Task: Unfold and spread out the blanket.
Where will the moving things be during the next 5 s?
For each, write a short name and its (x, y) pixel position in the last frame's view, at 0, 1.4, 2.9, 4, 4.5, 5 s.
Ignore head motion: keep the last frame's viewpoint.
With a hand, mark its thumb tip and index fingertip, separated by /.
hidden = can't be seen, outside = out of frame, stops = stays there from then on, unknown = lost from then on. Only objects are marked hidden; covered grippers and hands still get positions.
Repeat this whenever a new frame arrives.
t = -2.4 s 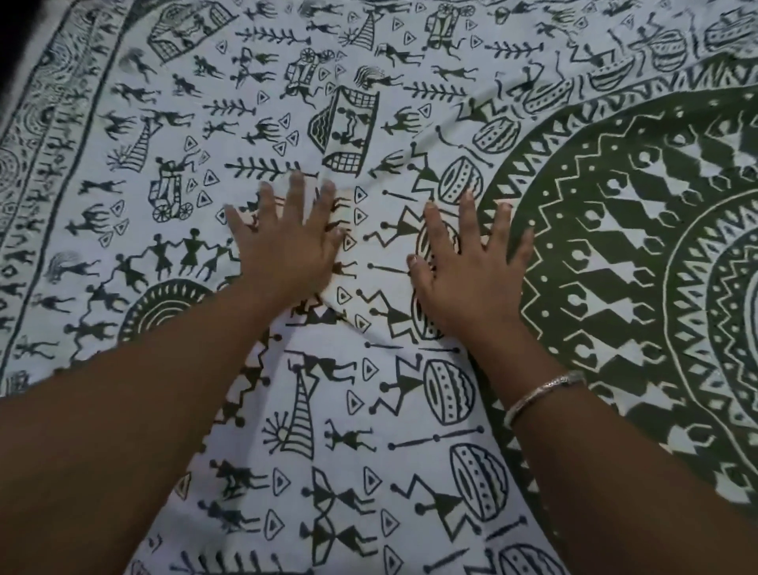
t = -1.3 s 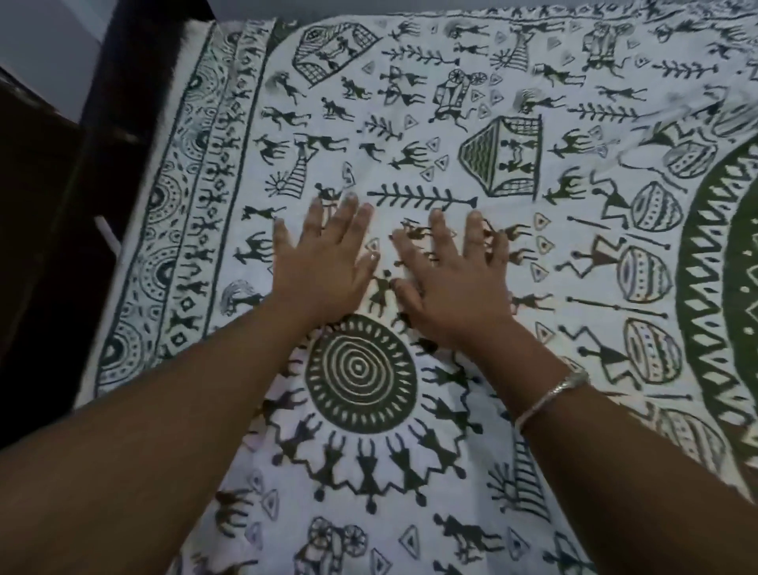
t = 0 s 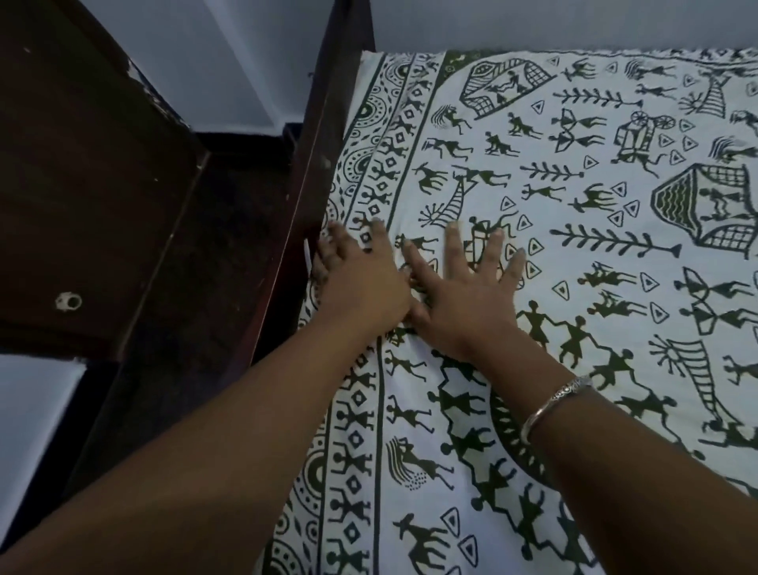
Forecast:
green and white patterned bedsheet: (557, 261) (518, 312) outside outside outside outside
left hand: (407, 263)/(371, 207) (438, 234)/(429, 180) outside outside outside outside
right hand: (399, 287)/(408, 232) (442, 215)/(449, 169) outside outside outside outside

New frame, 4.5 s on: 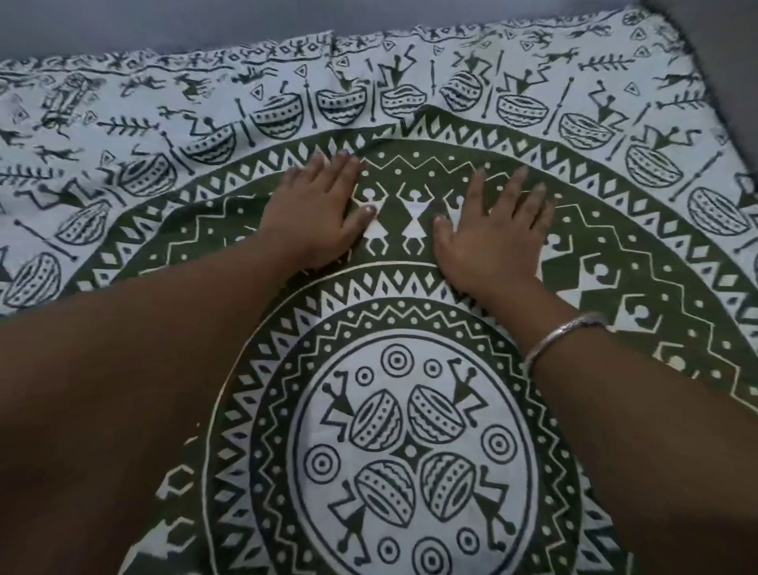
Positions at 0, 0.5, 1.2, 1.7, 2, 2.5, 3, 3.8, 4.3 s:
green and white patterned bedsheet: (391, 320) (361, 338) (284, 354) (277, 327) (277, 310) (316, 353) (415, 422) stops
left hand: (369, 204)/(351, 151) (349, 263)/(351, 193) (251, 254)/(235, 198) (252, 205)/(251, 147) (234, 187)/(215, 125) (307, 289)/(299, 213) (522, 367)/(495, 249) unknown
right hand: (441, 212)/(481, 167) (378, 240)/(421, 185) (262, 273)/(253, 225) (252, 224)/(268, 159) (245, 223)/(264, 153) (317, 221)/(360, 150) (513, 322)/(536, 224) unknown

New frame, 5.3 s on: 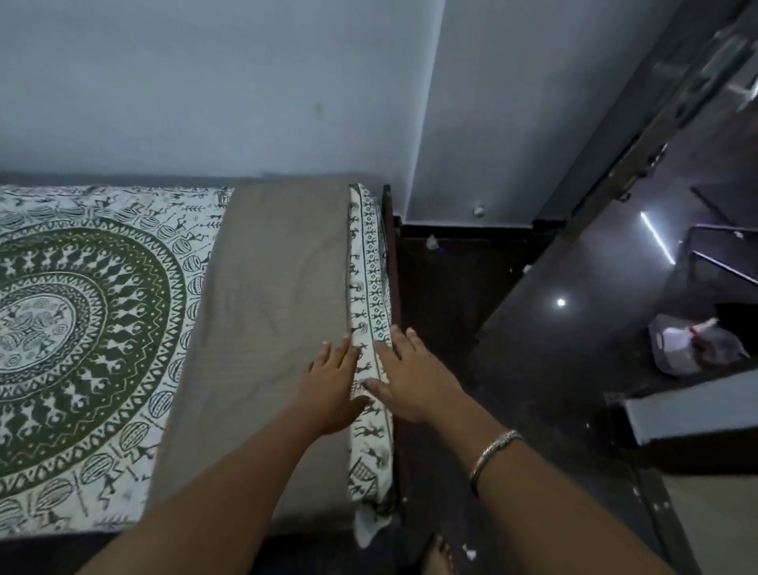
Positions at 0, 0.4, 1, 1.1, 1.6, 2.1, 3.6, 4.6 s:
left hand: (369, 388)/(355, 336) (406, 341)/(375, 299) (401, 231)/(371, 208) (395, 220)/(365, 198) (359, 212)/(327, 199) (357, 220)/(330, 218) (327, 209)/(307, 212) (292, 230)/(271, 236)
right hand: (364, 375)/(377, 332) (409, 333)/(407, 296) (397, 218)/(390, 191) (394, 210)/(381, 183) (383, 214)/(355, 201) (370, 218)/(343, 216) (330, 202)/(315, 194) (287, 214)/(266, 198)

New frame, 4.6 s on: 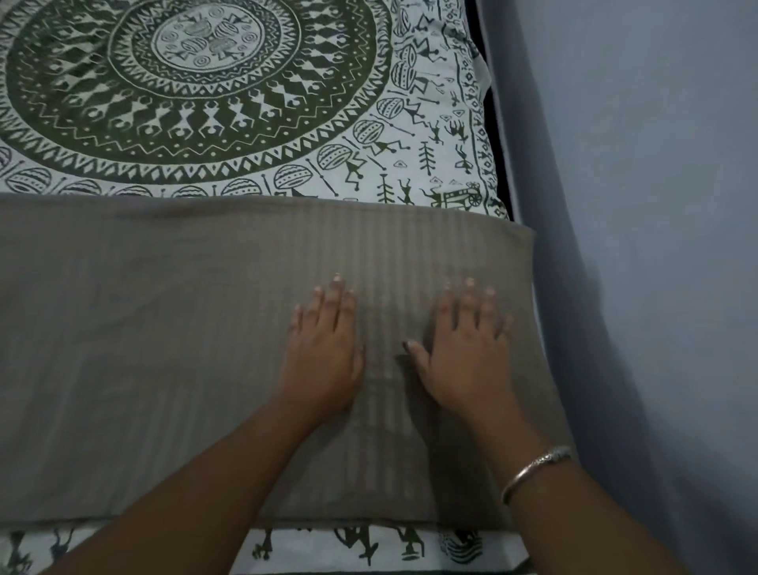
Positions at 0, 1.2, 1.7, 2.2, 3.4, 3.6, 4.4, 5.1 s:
green and white patterned bedsheet: (237, 89) (237, 89) (237, 89) (315, 103) (280, 87) (285, 100) (318, 108) (340, 71)
folded grey-brown blanket: (225, 344) (341, 341) (247, 313) stops
left hand: (360, 349)/(349, 304) (374, 224)/(366, 193) (398, 180)/(374, 169) (396, 115)/(379, 96) (358, 116)/(345, 83) (358, 122)/(346, 83) (388, 81)/(371, 71) (420, 38)/(404, 35)
right hand: (409, 333)/(450, 278) (401, 270)/(370, 199) (416, 180)/(395, 155) (417, 114)/(411, 83) (355, 114)/(367, 83) (355, 118)/(368, 87) (391, 91)/(379, 67) (422, 51)/(413, 40)

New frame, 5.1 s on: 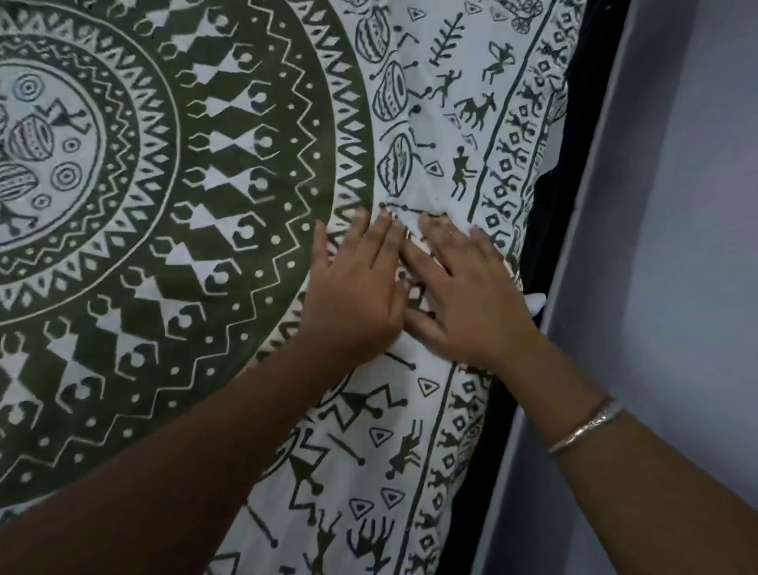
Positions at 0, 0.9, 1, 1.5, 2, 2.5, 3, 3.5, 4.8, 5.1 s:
green and white patterned bedsheet: (261, 237) (268, 212) (263, 224) (269, 294) (249, 367) (234, 409) (229, 397) (228, 323) (305, 71) (308, 49)
left hand: (400, 274)/(389, 222) (452, 288)/(435, 224) (446, 296)/(427, 243) (464, 408)/(449, 408) (461, 517)/(440, 515) outside (437, 496)/(432, 431) (413, 335)/(405, 270) (434, 46)/outside (451, 17)/outside
right hand: (395, 300)/(401, 240) (457, 230)/(460, 202) (519, 230)/(522, 199) (482, 314)/(483, 331) (466, 383)/(477, 410) (458, 422)/(471, 436) (463, 384)/(475, 393) (422, 350)/(429, 304) (437, 70)/(421, 33) outside

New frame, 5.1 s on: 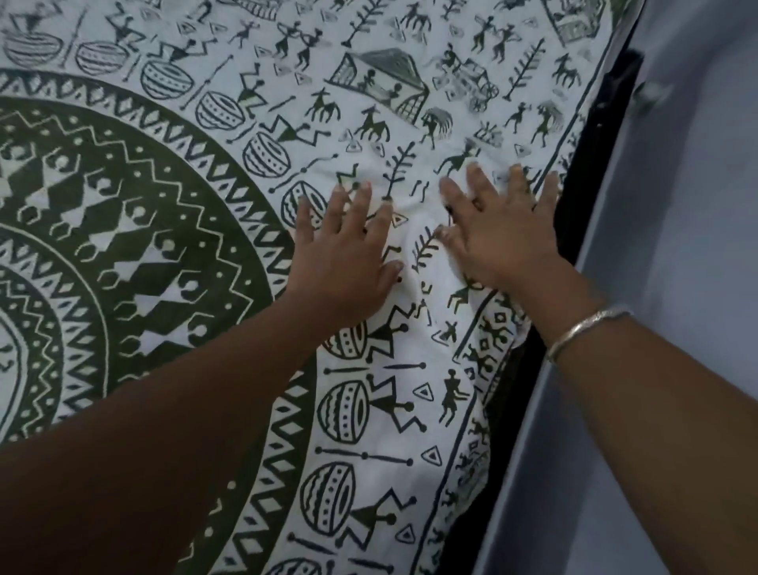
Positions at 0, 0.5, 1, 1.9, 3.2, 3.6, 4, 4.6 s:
green and white patterned bedsheet: (267, 237) (302, 196) (345, 151) (399, 6) (499, 18) (500, 9) (500, 2) outside
left hand: (401, 257)/(387, 192) (437, 270)/(402, 193) (475, 172)/(454, 108) (517, 43)/outside outside outside outside outside
right hand: (440, 221)/(449, 165) (414, 258)/(414, 206) (456, 187)/(441, 153) (506, 49)/(499, 8) outside outside outside outside

